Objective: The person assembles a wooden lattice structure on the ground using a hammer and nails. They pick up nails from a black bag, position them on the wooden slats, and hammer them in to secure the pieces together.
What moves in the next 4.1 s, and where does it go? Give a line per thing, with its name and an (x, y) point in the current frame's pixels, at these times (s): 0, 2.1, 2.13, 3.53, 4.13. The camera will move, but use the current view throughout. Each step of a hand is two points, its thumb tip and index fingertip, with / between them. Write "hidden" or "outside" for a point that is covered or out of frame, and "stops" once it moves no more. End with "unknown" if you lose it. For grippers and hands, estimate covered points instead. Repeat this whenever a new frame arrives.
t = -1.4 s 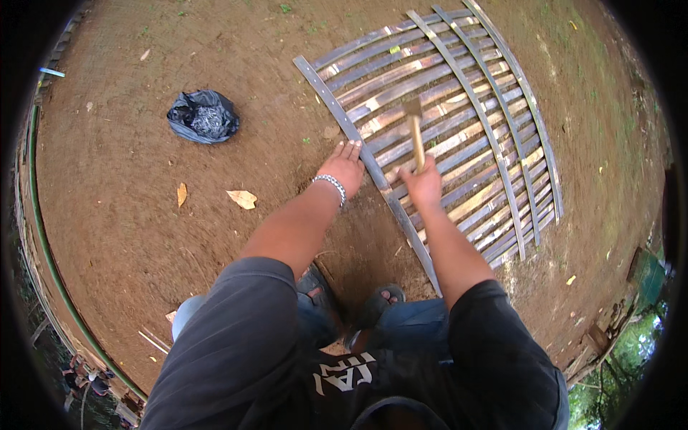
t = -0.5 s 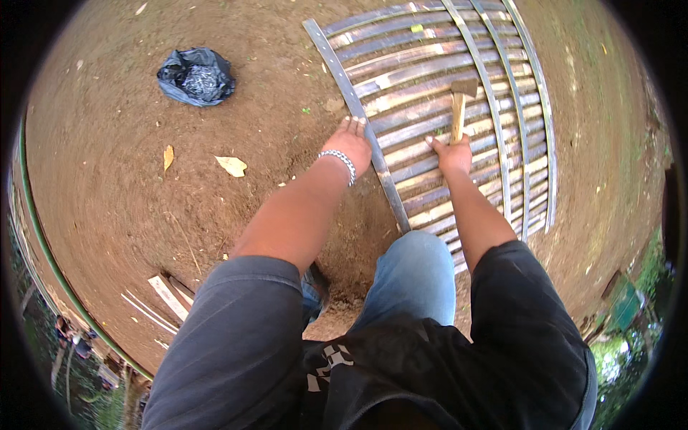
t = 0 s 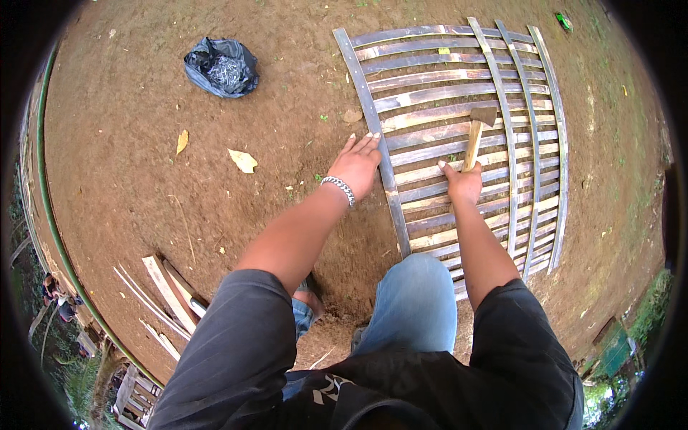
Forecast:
hammer with wooden handle: (476, 135) (460, 116) (453, 107) (410, 88) (413, 90)
left hand: (371, 163)/(374, 155) (380, 135)/(377, 132) stops
right hand: (441, 166)/(469, 165) (443, 153)/(459, 149) (439, 148)/(456, 141) (424, 127)/(436, 112) (424, 129)/(435, 118)

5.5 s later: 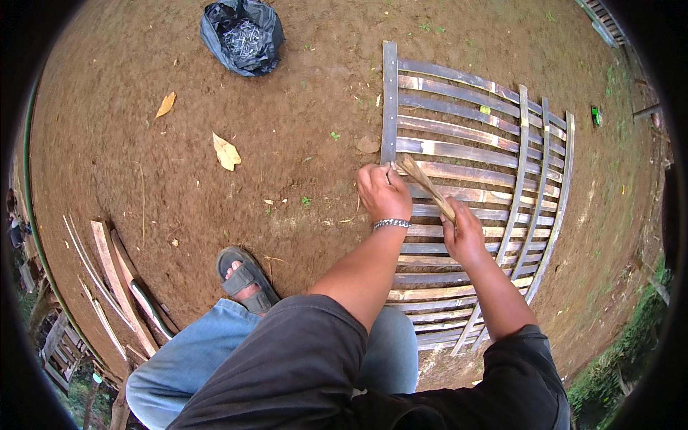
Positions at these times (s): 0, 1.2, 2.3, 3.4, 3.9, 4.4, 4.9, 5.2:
hammer with wooden handle: (423, 181) (453, 146) (460, 131) (431, 138) stops
left hand: (391, 174)/(386, 171) (390, 174)/(385, 167) (419, 211)/(415, 173) (418, 214)/(417, 177) (418, 215)/(418, 180) (421, 213)/(420, 178) stops
right hand: (443, 218)/(444, 200) (428, 176)/(440, 169) (443, 176)/(454, 163) (454, 177)/(455, 159) (453, 177)/(454, 161) (451, 177)/(453, 163) stops

